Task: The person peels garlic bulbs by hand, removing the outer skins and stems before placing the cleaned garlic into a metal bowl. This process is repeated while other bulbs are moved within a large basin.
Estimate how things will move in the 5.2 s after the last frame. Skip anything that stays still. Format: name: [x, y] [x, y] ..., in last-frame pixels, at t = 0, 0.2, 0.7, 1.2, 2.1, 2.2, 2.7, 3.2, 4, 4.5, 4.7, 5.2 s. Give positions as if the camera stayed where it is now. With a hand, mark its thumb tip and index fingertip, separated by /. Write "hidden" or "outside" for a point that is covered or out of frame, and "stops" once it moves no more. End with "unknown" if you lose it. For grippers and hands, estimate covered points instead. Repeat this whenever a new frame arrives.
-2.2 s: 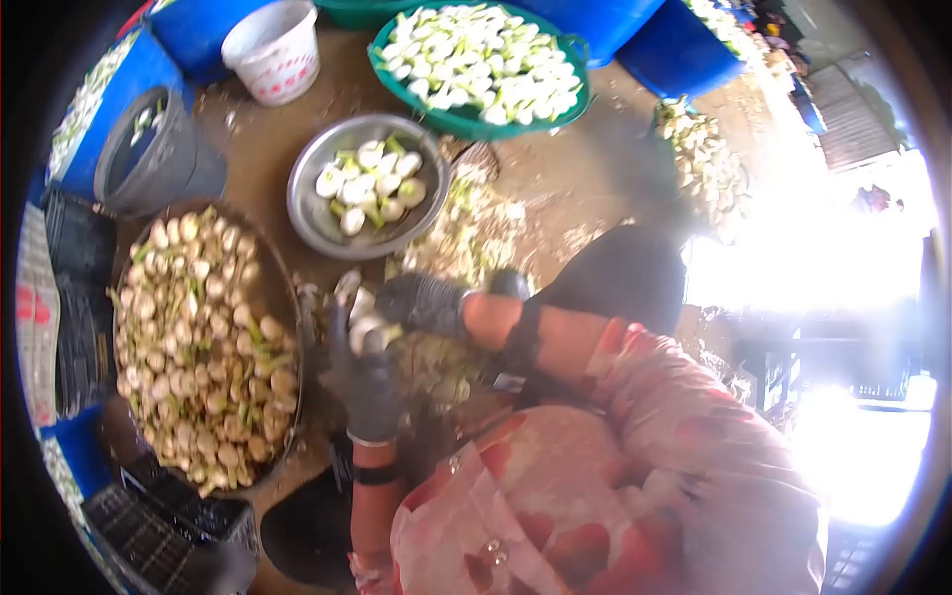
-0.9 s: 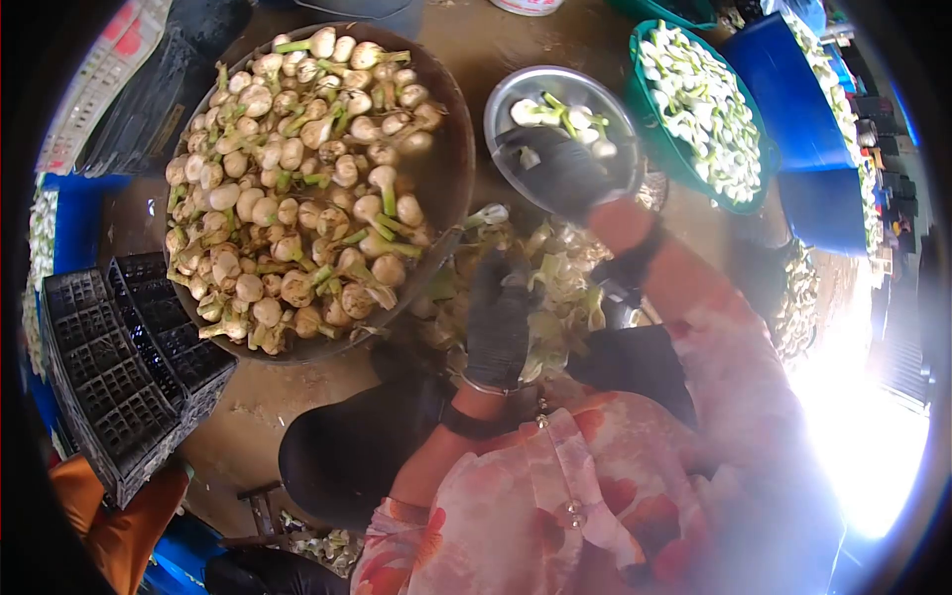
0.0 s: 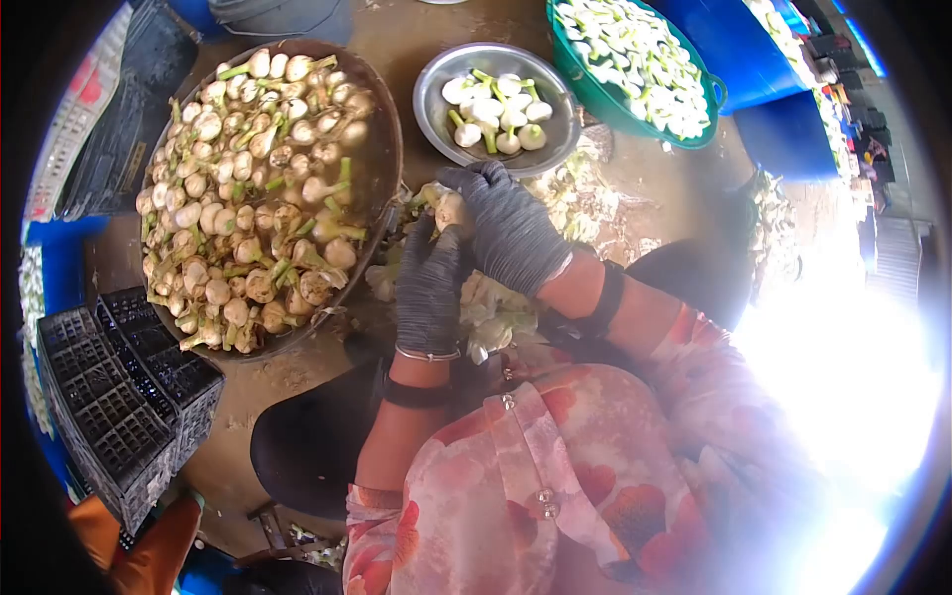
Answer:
garlic bulb with green stem: [451, 211] [474, 216] [475, 218] [462, 218] [472, 247] [474, 249] [465, 240] [413, 242] [519, 84] stops
garlic bulb with green stem: hidden hidden hidden hidden hidden hidden hidden hidden hidden [432, 192] [471, 199] [500, 209]
left hand: [452, 224]/[437, 202] [490, 231]/[472, 195] [527, 230]/[496, 190] [557, 242]/[532, 191] [552, 257]/[511, 190] [556, 261]/[512, 195] [545, 257]/[507, 187] [438, 227]/[444, 210] [409, 226]/[398, 214] [418, 216]/[412, 192] [466, 213]/[453, 184] [514, 212]/[486, 189]
right hand: [456, 240]/[448, 174] [495, 246]/[501, 183] [542, 210]/[549, 209] [575, 183]/[577, 176] [548, 231]/[544, 224] [547, 235]/[544, 225] [534, 240]/[529, 233] [518, 303]/[526, 293] [370, 208]/[359, 194] [421, 203]/[412, 180] [483, 213]/[470, 173] [530, 204]/[533, 200]

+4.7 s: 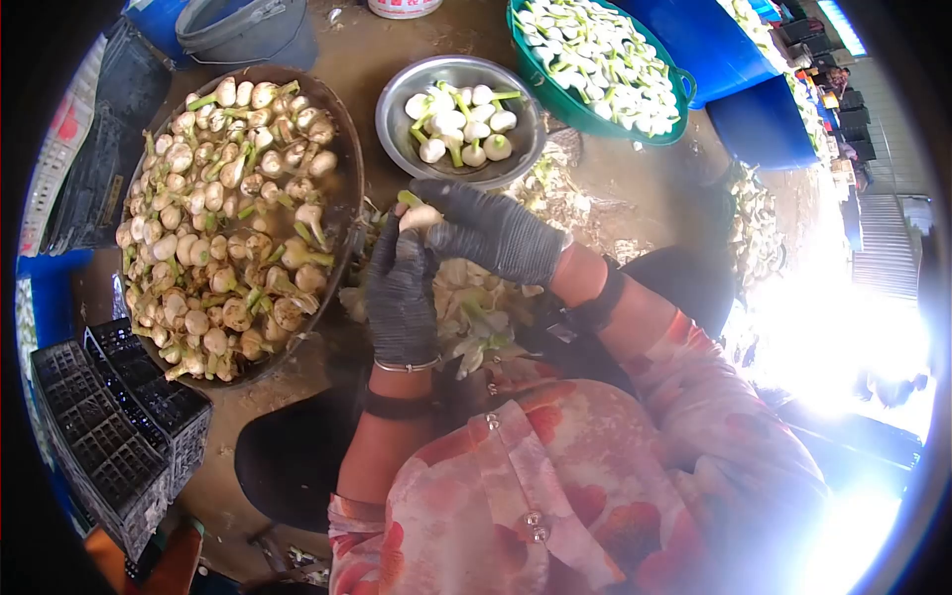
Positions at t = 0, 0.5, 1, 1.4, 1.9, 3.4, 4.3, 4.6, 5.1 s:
garlic bulb with green stem: [421, 220] [451, 228] [444, 231] [476, 254] [412, 259] [470, 227] hidden hidden hidden
garlic bulb with green stem: [308, 214] [308, 214] [308, 214] [308, 214] [308, 214] [308, 214] [308, 214] [301, 225] [368, 244]
left hand: [416, 235]/[404, 206] [463, 230]/[437, 209] [444, 237]/[446, 201] [488, 266]/[472, 216] [388, 229]/[410, 219] [469, 224]/[478, 212] [408, 250]/[389, 243] [323, 270]/[309, 257] [337, 258]/[367, 240]
right hand: [432, 234]/[419, 195] [482, 221]/[486, 216] [501, 210]/[499, 192] [492, 231]/[498, 229] [480, 302]/[464, 274] [492, 237]/[490, 218] [410, 160]/[402, 146] [297, 252]/[305, 236] [375, 249]/[362, 227]

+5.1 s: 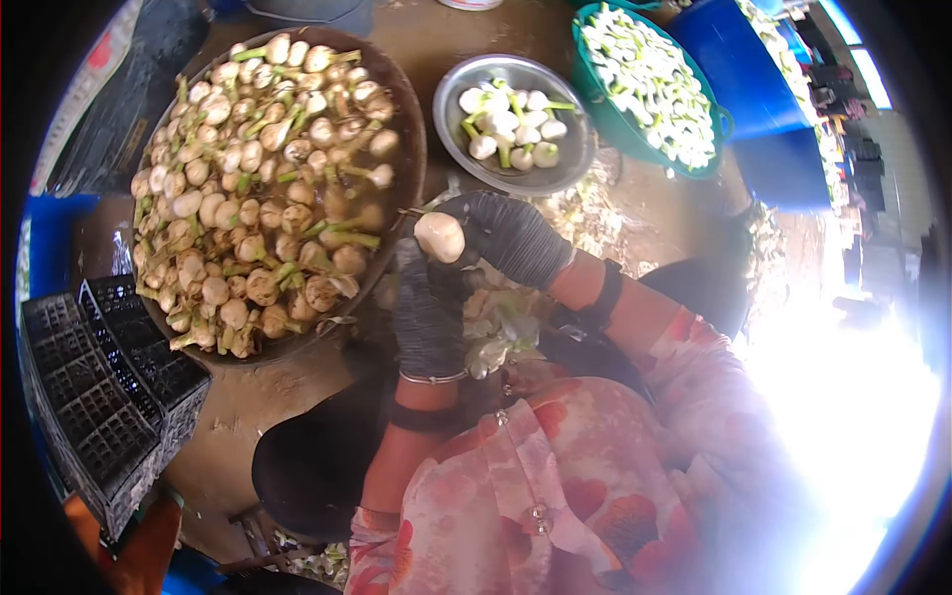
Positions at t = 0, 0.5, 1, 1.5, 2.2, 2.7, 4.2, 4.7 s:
garlic bulb with green stem: [439, 235] [518, 235] [528, 236] [516, 230] [528, 240] [535, 251] [564, 294] [557, 287]
left hand: [414, 246]/[443, 231] [527, 242]/[509, 220] [556, 257]/[520, 218] [538, 245]/[513, 206] [541, 246]/[520, 209] [567, 264]/[537, 219] [598, 317]/[570, 256] [575, 300]/[573, 246]
right hand: [450, 242]/[436, 217] [567, 229]/[568, 221] [561, 237]/[566, 233] [581, 205]/[582, 205] [572, 221]/[567, 231] [575, 247]/[568, 222] [613, 293]/[613, 283] [600, 288]/[599, 283]

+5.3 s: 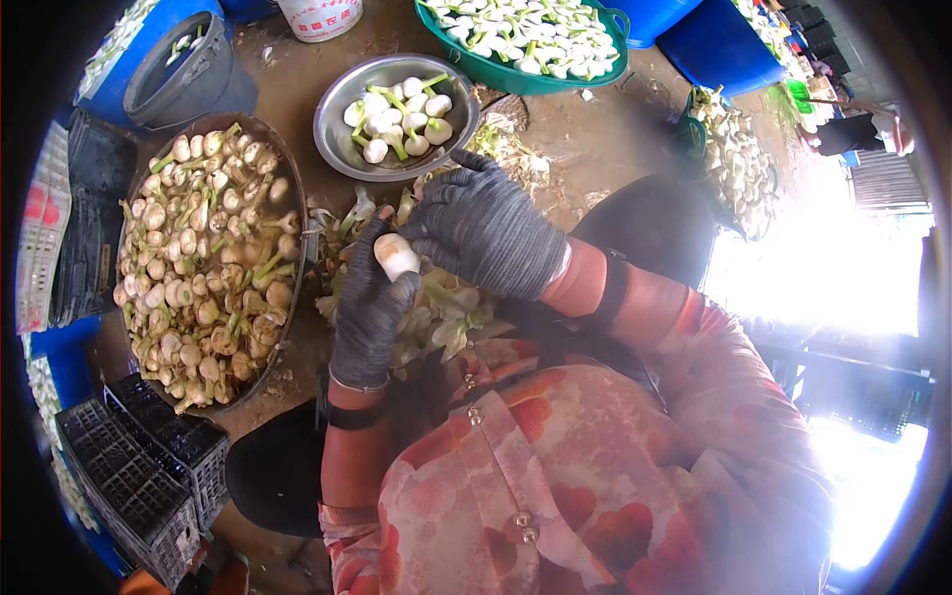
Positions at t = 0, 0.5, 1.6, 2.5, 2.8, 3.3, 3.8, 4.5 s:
garlic bulb with green stem: [396, 256] [403, 262] [421, 269] [407, 249] [395, 244] [392, 236] [447, 102] hidden
left hand: [413, 272]/[387, 212] [422, 272]/[395, 221] [453, 294]/[384, 213] [412, 258]/[379, 216] [394, 253]/[369, 214] [397, 253]/[353, 206] [353, 239]/[317, 214] [266, 258]/[257, 249]
right hand: [425, 247]/[414, 230] [426, 246]/[433, 232] [428, 231]/[427, 219] [465, 247]/[425, 243] [477, 257]/[495, 233] [439, 200]/[455, 186] [454, 99]/[435, 113] [262, 235]/[275, 217]

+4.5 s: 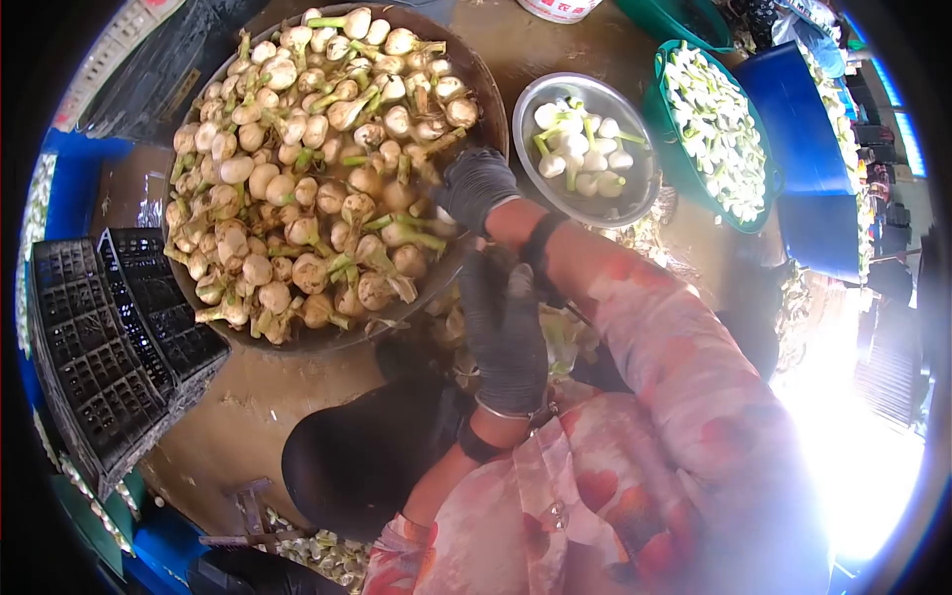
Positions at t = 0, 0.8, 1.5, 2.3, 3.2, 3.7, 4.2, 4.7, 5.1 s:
garlic bulb with green stem: hidden [613, 301] [622, 313] [624, 350] [606, 305] hidden hidden hidden hidden
garlic bulb with green stem: hidden hidden hidden hidden hidden hidden hidden [579, 286] [625, 306]
left hand: [516, 272]/[488, 240] [627, 309]/[606, 273] [621, 324]/[626, 296] [637, 355]/[631, 301] [602, 289]/[598, 280] [552, 287]/[541, 262] [481, 275]/[444, 259] [581, 294]/[578, 265] [635, 317]/[616, 282]
right hand: [438, 194]/[456, 181] [641, 313]/[644, 295] [655, 294]/[651, 294] [640, 353]/[643, 343] [648, 333]/[642, 298] [674, 146]/[693, 127] [439, 200]/[444, 181] [594, 257]/[588, 246] [652, 306]/[652, 304]

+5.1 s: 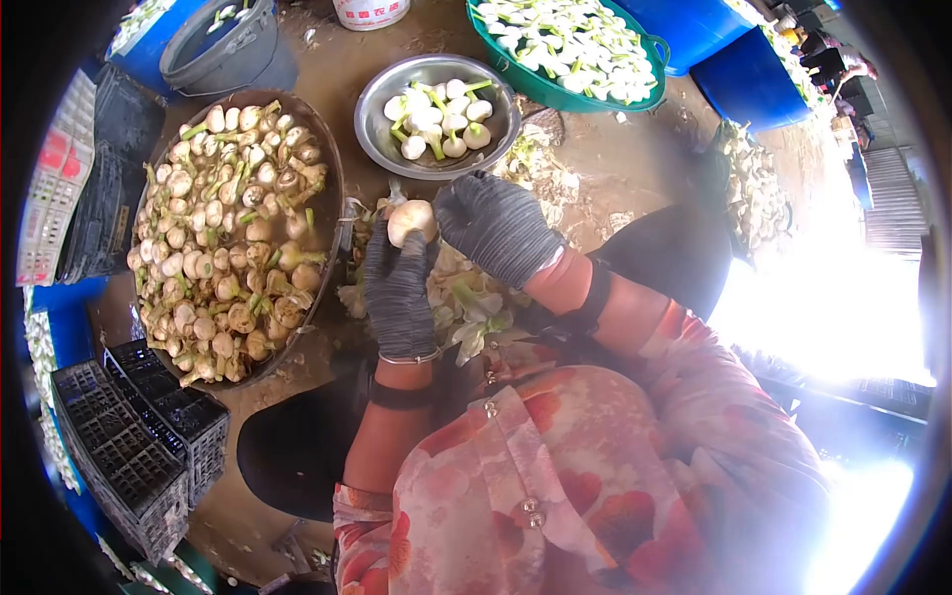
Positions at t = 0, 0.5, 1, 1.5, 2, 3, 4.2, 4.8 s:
garlic bulb with green stem: [412, 223] [418, 220] [403, 216] [416, 222] [415, 226] [433, 267] [433, 262] [404, 240]
left hand: [414, 227]/[403, 207] [418, 224]/[412, 202] [398, 222]/[397, 201] [429, 232]/[404, 202] [430, 239]/[400, 205] [435, 266]/[434, 238] [379, 231]/[391, 222] [390, 234]/[393, 221]
right hand: [441, 210]/[450, 208] [453, 205]/[456, 207] [446, 202]/[455, 199] [466, 190]/[473, 192] [446, 219]/[453, 208] [459, 248]/[452, 233] [457, 276]/[450, 261] [448, 254]/[450, 199]

